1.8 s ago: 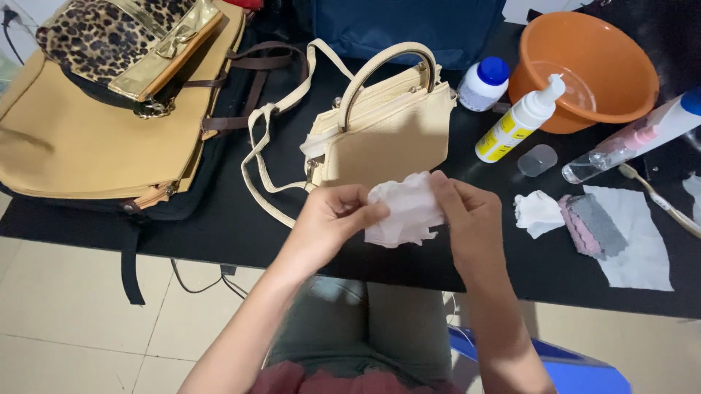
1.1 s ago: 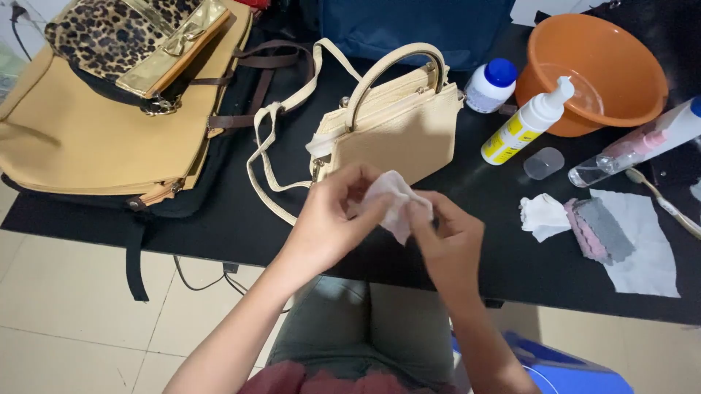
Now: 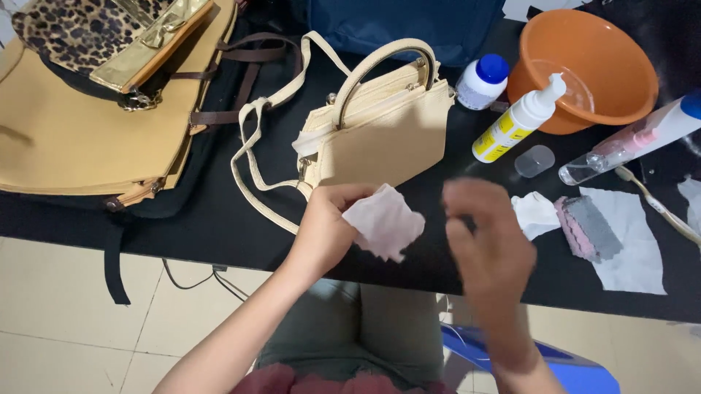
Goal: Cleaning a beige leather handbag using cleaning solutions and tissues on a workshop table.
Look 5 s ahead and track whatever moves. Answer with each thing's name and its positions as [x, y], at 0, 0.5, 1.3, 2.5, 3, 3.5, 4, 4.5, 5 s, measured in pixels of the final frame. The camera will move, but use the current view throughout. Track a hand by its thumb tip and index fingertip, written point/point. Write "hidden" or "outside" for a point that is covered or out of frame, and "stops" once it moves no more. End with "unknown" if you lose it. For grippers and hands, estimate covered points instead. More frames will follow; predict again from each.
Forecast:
beige leather handbag: [377, 134] [377, 134] [377, 134] [368, 117] [373, 111] [370, 105] [370, 105] [364, 106] [363, 103]
small white wet wipe: [384, 222] [410, 212] [453, 144] [360, 111] [332, 142] [330, 117] [345, 87] [411, 83] [396, 101]
left hand: [387, 207]/[396, 208] [405, 227]/[403, 193] [318, 115]/[318, 83] [328, 66]/[339, 90] [324, 67]/[338, 81] [322, 50]/[342, 57] [317, 48]/[336, 51] [320, 70]/[334, 45] [325, 70]/[336, 45]
right hand: [449, 224]/[434, 207] [417, 210]/[410, 219] [460, 166]/[456, 142] [317, 166]/[334, 110] [309, 203]/[305, 151] [304, 181]/[298, 128] [319, 159]/[321, 104] [382, 136]/[386, 93] [377, 151]/[378, 106]

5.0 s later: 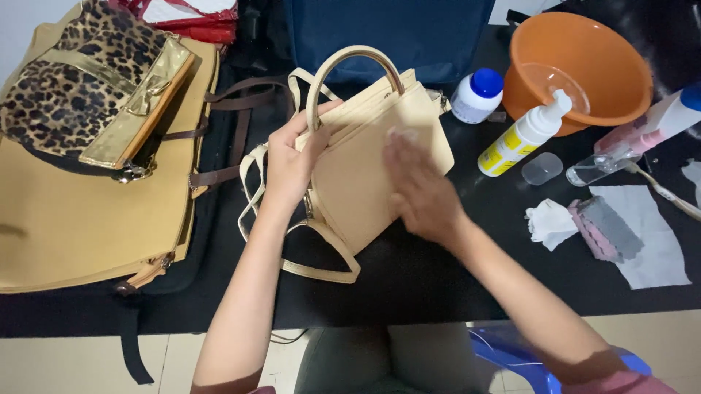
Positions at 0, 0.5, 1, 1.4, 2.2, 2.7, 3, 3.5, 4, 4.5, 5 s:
small white wet wipe: [403, 140] [376, 131] [398, 117] [339, 169] [346, 188] [354, 188] [342, 212] [375, 225] [386, 207] [371, 206] [379, 148]
left hand: [331, 126]/[338, 99] [322, 127]/[330, 100] [318, 129]/[327, 100] [314, 124]/[321, 98] [313, 121]/[322, 104] [309, 122]/[326, 105] [309, 122]/[327, 105] [308, 120]/[323, 104] [314, 121]/[331, 106] [322, 120]/[334, 103] [326, 122]/[335, 104]
right hand: [391, 193]/[385, 147] [361, 193]/[356, 143] [381, 164]/[384, 118] [330, 234]/[316, 181] [351, 243]/[323, 203] [361, 240]/[338, 202] [352, 268]/[329, 226] [382, 275]/[361, 236] [385, 255]/[371, 218] [368, 254]/[352, 218] [346, 212]/[351, 157]

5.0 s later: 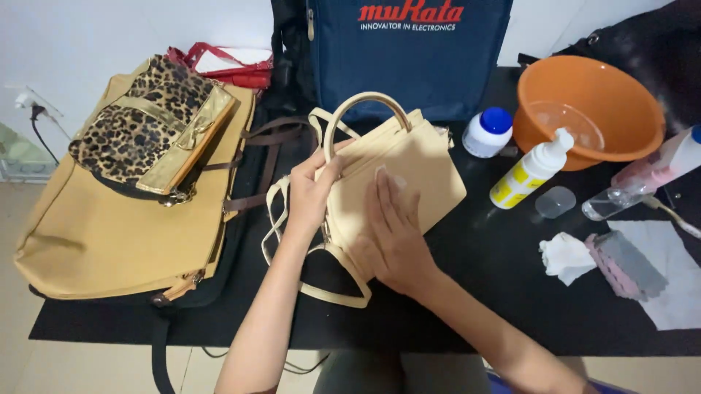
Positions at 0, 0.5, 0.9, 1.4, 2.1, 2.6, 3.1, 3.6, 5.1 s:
small white wet wipe: [389, 181] [382, 197] [383, 216] [389, 195] [363, 197] [347, 205] [383, 177] [350, 189] [346, 228]
right hand: [358, 238]/[363, 189] [352, 256]/[354, 203] [356, 283]/[355, 227] [352, 255]/[366, 199] [344, 259]/[341, 205] [338, 271]/[329, 223] [363, 240]/[359, 191] [333, 252]/[328, 198] [336, 298]/[327, 249]

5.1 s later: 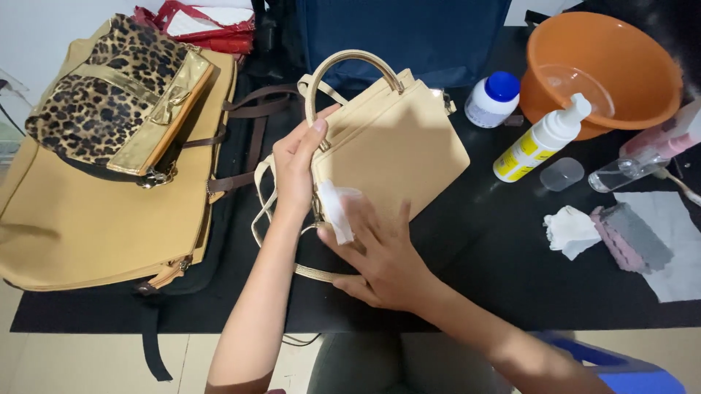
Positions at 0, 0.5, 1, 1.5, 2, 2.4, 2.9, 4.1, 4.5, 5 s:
beige leather handbag: [388, 151] [385, 151] [386, 150] [385, 153] [390, 160] stops
small white wet wipe: [338, 208] [371, 181] [341, 161] [387, 172] [344, 217] [424, 181] [400, 163] [466, 166] [456, 189] [445, 204]
left hand: [322, 120]/[332, 107] [321, 119]/[332, 105] [322, 121]/[333, 106] [323, 120]/[333, 106] [331, 124]/[342, 111] [338, 126]/[347, 113] [345, 132]/[353, 117] [337, 133]/[344, 113] stops
right hand: [330, 282]/[319, 231] [345, 251]/[343, 198] [317, 227]/[320, 164] [375, 232]/[371, 175] [346, 279]/[331, 230] [411, 226]/[408, 182] [380, 222]/[384, 159] [426, 208]/[442, 166] [418, 222]/[434, 185] [418, 234]/[433, 196]

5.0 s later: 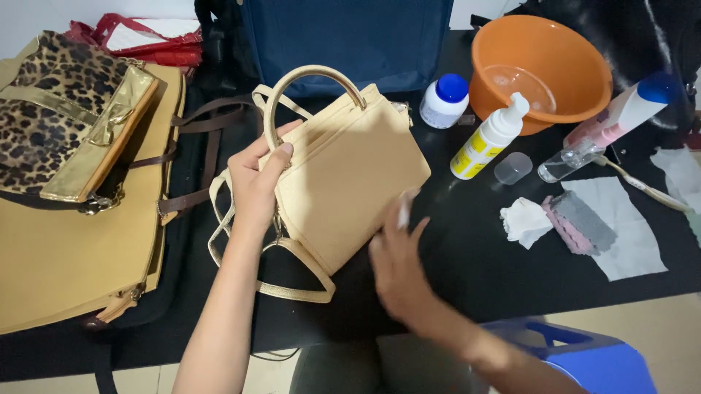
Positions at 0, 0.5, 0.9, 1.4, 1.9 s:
beige leather handbag: [346, 173] [347, 172] [350, 177] [354, 183] [380, 199]
small white wet wipe: [405, 207] [393, 215] [390, 190] [427, 164] [390, 263]
left hand: [291, 146]/[298, 123] [289, 148]/[300, 125] [293, 152]/[302, 129] [305, 157]/[311, 135] [334, 189]/[318, 134]
right hand: [381, 239]/[393, 200] [369, 251]/[382, 208] [360, 236]/[368, 190] [393, 209]/[402, 171] [401, 270]/[391, 253]

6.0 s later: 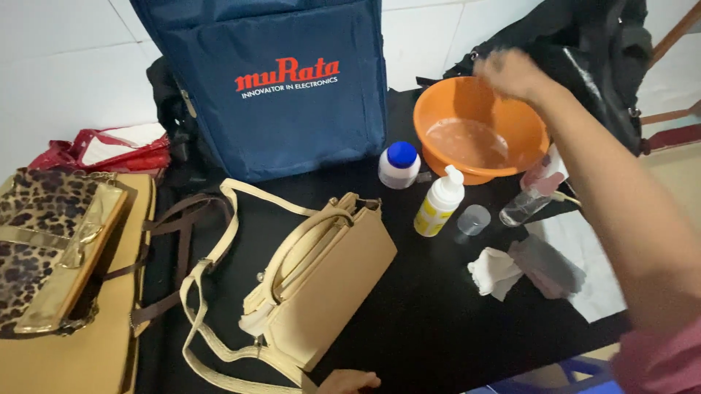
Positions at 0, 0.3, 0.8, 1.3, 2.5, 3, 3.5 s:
small white wet wipe: hidden hidden [434, 264] [451, 319] [446, 367] [441, 319] [435, 295]
left hand: outside/[373, 372] [376, 371]/[384, 334] [435, 286]/[437, 255] [437, 314]/[436, 313] [437, 382]/[417, 370] [437, 320]/[431, 317] [433, 294]/[430, 275]
right hand: [476, 61]/[484, 77] [472, 95]/[475, 107] [437, 261]/[430, 219] [448, 319]/[449, 307] [465, 343]/[465, 336] [528, 268]/[524, 274] [624, 187]/[625, 182]

